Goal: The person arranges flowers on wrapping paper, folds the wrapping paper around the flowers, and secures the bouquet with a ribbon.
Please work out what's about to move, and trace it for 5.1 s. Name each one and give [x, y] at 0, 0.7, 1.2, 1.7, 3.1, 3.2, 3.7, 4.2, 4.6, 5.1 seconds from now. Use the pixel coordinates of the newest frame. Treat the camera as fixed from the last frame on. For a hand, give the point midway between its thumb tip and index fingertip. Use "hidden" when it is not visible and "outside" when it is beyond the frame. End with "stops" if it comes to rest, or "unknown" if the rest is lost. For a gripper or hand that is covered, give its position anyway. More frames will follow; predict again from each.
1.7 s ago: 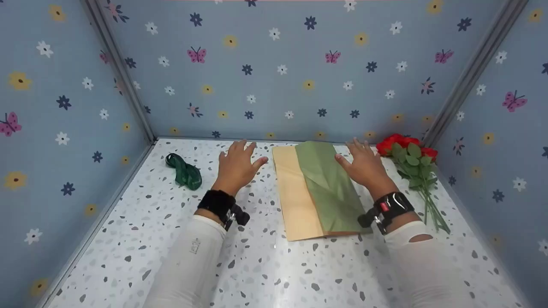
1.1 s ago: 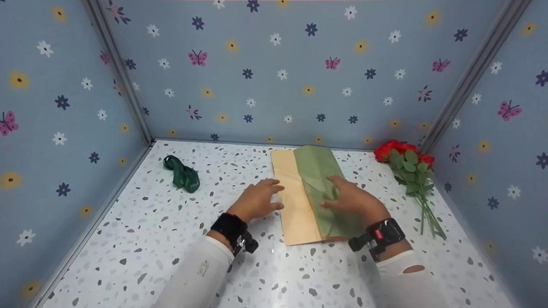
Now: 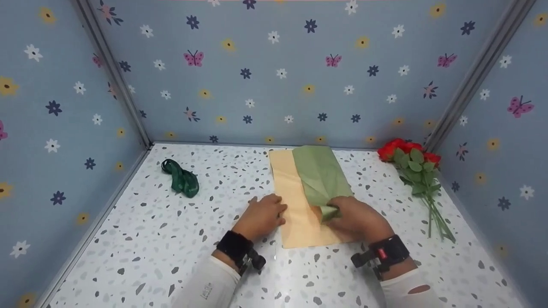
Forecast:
green and tan wrapping paper: [313, 196] [316, 185] [299, 180] [281, 175] [292, 171] [291, 171] [292, 180] [300, 183] [305, 192] [307, 206]
left hand: [280, 210] [286, 188] [277, 185] [257, 171] [259, 167] [260, 171] [259, 193] [257, 200] [247, 204] [263, 202]
right hand: [321, 212] [305, 186] [283, 211] [294, 205] [355, 165] [356, 166] [365, 158] [366, 161] [361, 175] [363, 195]

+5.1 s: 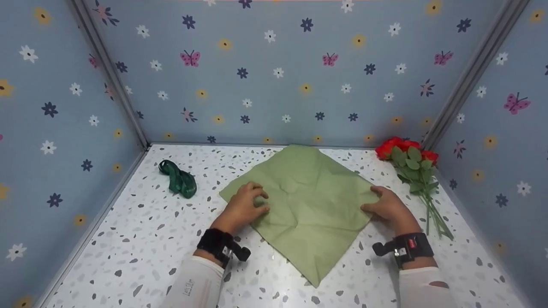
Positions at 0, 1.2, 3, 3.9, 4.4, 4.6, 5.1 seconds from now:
red rose with leafy stem: [418, 171] [418, 171] hidden [324, 173] [292, 176] stops
left hand: [261, 201] [259, 213] [260, 215] [265, 219] stops
right hand: [361, 193] [348, 203] unknown

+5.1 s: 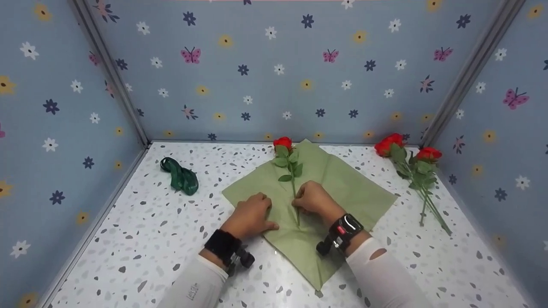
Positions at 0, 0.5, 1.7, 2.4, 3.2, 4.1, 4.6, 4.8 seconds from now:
red rose with leafy stem: [425, 180] [425, 180] [425, 180] [430, 175] [435, 170] [315, 166] [305, 174] [306, 176]
right hand: [289, 201] [289, 201] [370, 173] unknown

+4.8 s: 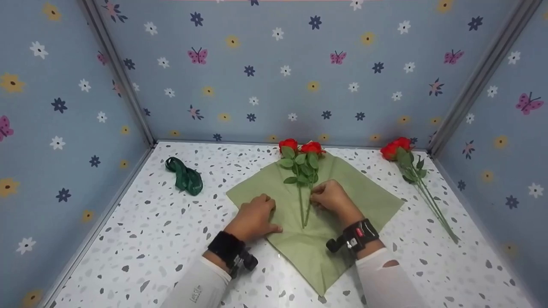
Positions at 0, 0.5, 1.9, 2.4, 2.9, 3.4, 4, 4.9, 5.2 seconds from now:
red rose with leafy stem: [420, 176] [420, 176] [420, 176] [420, 175] [427, 153] [362, 156] [322, 170] stops
right hand: [305, 191] [311, 186] [429, 204] [430, 203] [423, 181] [347, 181] [308, 191] [334, 185] [372, 182]

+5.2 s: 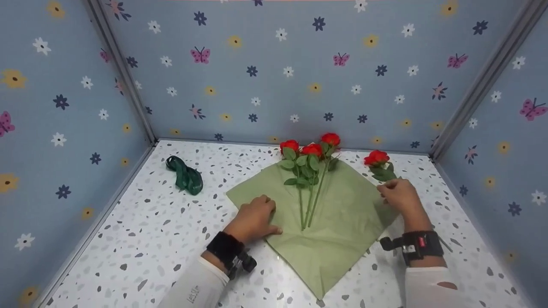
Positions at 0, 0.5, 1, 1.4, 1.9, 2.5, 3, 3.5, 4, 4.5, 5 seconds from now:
red rose with leafy stem: [396, 184] [396, 184] [401, 190] [400, 190] [397, 177] [316, 171] [305, 172] stops
left hand: [272, 220] [271, 219] [272, 218] [272, 217] [272, 217] [272, 218] [272, 218] [272, 218] [272, 218] [273, 222] [269, 236]
right hand: [373, 185] [413, 203] [414, 213] [412, 213] [392, 193] [310, 191] [300, 187] [309, 186] [346, 201] [349, 205] [349, 205]

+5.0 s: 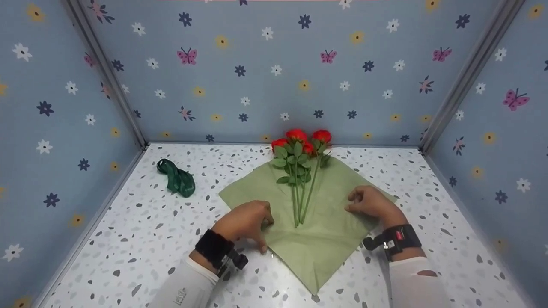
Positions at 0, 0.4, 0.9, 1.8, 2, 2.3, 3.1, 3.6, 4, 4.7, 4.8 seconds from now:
left hand: [263, 235] [263, 233] [263, 227] [263, 212] [262, 214] [259, 219] [255, 219] stops
right hand: [341, 201] [340, 201] [339, 201] [334, 195] [329, 200] [310, 214] [264, 223] [270, 225] [278, 226] [302, 228] [305, 229]

